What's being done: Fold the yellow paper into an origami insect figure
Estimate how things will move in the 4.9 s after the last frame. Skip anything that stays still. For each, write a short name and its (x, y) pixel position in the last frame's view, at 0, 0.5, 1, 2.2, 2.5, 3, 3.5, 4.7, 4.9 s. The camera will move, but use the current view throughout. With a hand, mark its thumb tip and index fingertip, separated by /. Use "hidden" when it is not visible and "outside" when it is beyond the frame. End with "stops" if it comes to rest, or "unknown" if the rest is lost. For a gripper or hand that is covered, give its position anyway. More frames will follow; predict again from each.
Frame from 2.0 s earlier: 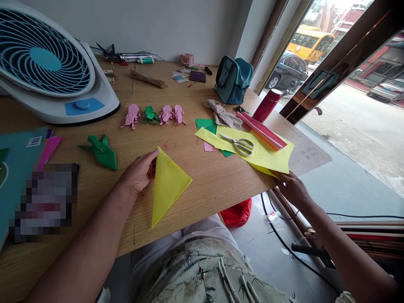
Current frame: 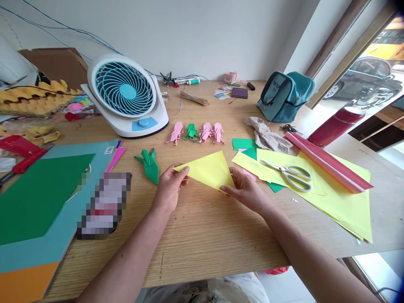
folded yellow paper triangle: (210, 170) (211, 179) (210, 180) (210, 179) (212, 181) (212, 181) (212, 184) (213, 196) (213, 197)
left hand: (192, 167)/(186, 167) (199, 175)/(202, 169) (199, 176)/(202, 167) (201, 180)/(203, 178) (204, 183)/(207, 182) (205, 188)/(209, 189) (217, 197)/(211, 193) (207, 199)/(210, 196) (207, 201)/(211, 198)
right hand: (220, 188)/(220, 178) (224, 193)/(217, 179) (224, 193)/(217, 179) (221, 191)/(218, 175) (222, 189)/(219, 177) (223, 194)/(214, 184) (219, 197)/(216, 187) (222, 195)/(217, 187) (224, 190)/(221, 169)

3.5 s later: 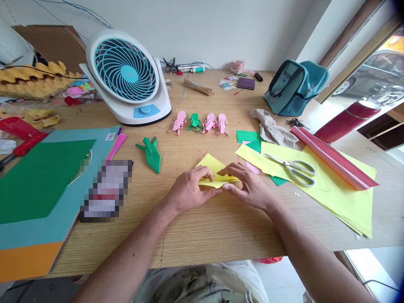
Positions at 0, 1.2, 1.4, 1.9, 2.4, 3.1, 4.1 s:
folded yellow paper triangle: (215, 174) (215, 187) (215, 187) (216, 185) (217, 190) (214, 193) (216, 194)
left hand: (218, 187)/(213, 183) (208, 189)/(211, 186) (208, 191)/(212, 189) (210, 188)/(212, 190) (211, 191)/(210, 194) (201, 185)/(203, 176) (207, 192)/(216, 189)
right hand: (221, 187)/(218, 178) (224, 186)/(218, 177) (226, 181)/(224, 160) (227, 181)/(222, 168) (227, 184)/(224, 181) (231, 191)/(225, 188) (233, 192)/(219, 186)

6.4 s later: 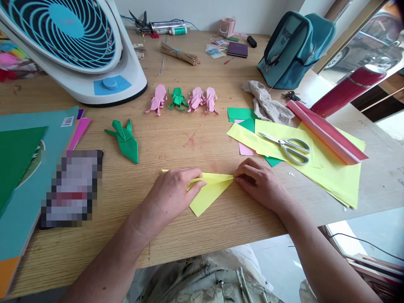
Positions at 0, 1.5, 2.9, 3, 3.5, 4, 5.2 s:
folded yellow paper triangle: (206, 187) (213, 187) (210, 194) (211, 195) (215, 191) (217, 188) (204, 195)
left hand: (202, 183)/(201, 184) (210, 188)/(202, 187) (212, 190)/(211, 194) (213, 188)/(212, 192) (212, 184)/(208, 189) (210, 181)/(208, 186) (198, 193)/(197, 199)
right hand: (238, 177)/(237, 179) (249, 173)/(250, 177) (237, 185)/(234, 187) (237, 185)/(236, 186) (242, 180)/(245, 181) (242, 177)/(246, 172) (229, 192)/(226, 191)

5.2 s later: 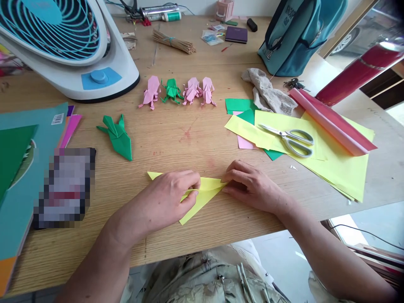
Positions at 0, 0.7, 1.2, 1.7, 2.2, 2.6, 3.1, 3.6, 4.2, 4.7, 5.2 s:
folded yellow paper triangle: (201, 192) (196, 186) (191, 184) (199, 187) (199, 186) (205, 192) (195, 196) (192, 196) stops
left hand: (194, 190)/(193, 196) (199, 191)/(198, 200) (201, 187)/(203, 199) (206, 188)/(203, 196) (207, 188)/(204, 195) (205, 188)/(202, 195) (196, 180)/(193, 186) (189, 179)/(188, 185) (185, 177)/(184, 182) stops
right hand: (226, 188)/(224, 187) (228, 187)/(229, 193) (230, 185)/(232, 193) (236, 186)/(236, 188) (231, 185)/(234, 190) stops

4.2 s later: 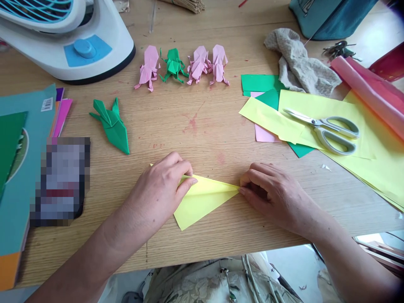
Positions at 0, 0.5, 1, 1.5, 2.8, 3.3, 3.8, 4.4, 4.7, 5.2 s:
folded yellow paper triangle: (196, 198) (196, 197) (195, 197) (194, 197) (193, 197) (194, 192) (194, 192) (194, 191) (196, 189) (192, 186)
left hand: (189, 176)/(189, 181) (189, 174)/(188, 180) (189, 175)/(187, 179) (185, 174)/(184, 181) (185, 174)/(187, 176) (193, 202)/(199, 184) (180, 202)/(198, 184) (181, 202)/(199, 184) (190, 203)/(199, 182) (193, 210)/(221, 189)

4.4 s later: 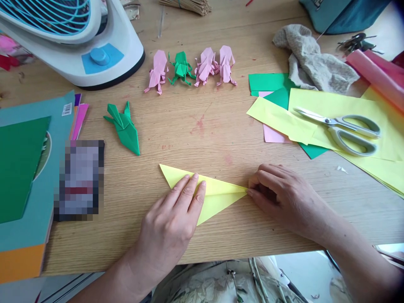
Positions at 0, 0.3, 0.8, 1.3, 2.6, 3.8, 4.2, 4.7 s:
folded yellow paper triangle: (202, 192) (203, 190) (200, 186) (198, 185) stops
left hand: (190, 202)/(206, 184) (198, 204)/(207, 183) (201, 210)/(228, 190) (200, 208)/(227, 188) (205, 208)/(228, 187) (211, 210)/(225, 186) (215, 211)/(225, 185) (215, 212)/(225, 185)
right hand: (252, 189)/(257, 195) (252, 188)/(257, 194) (252, 187)/(257, 194) (260, 222)/(250, 196) (253, 219)/(248, 190) stops

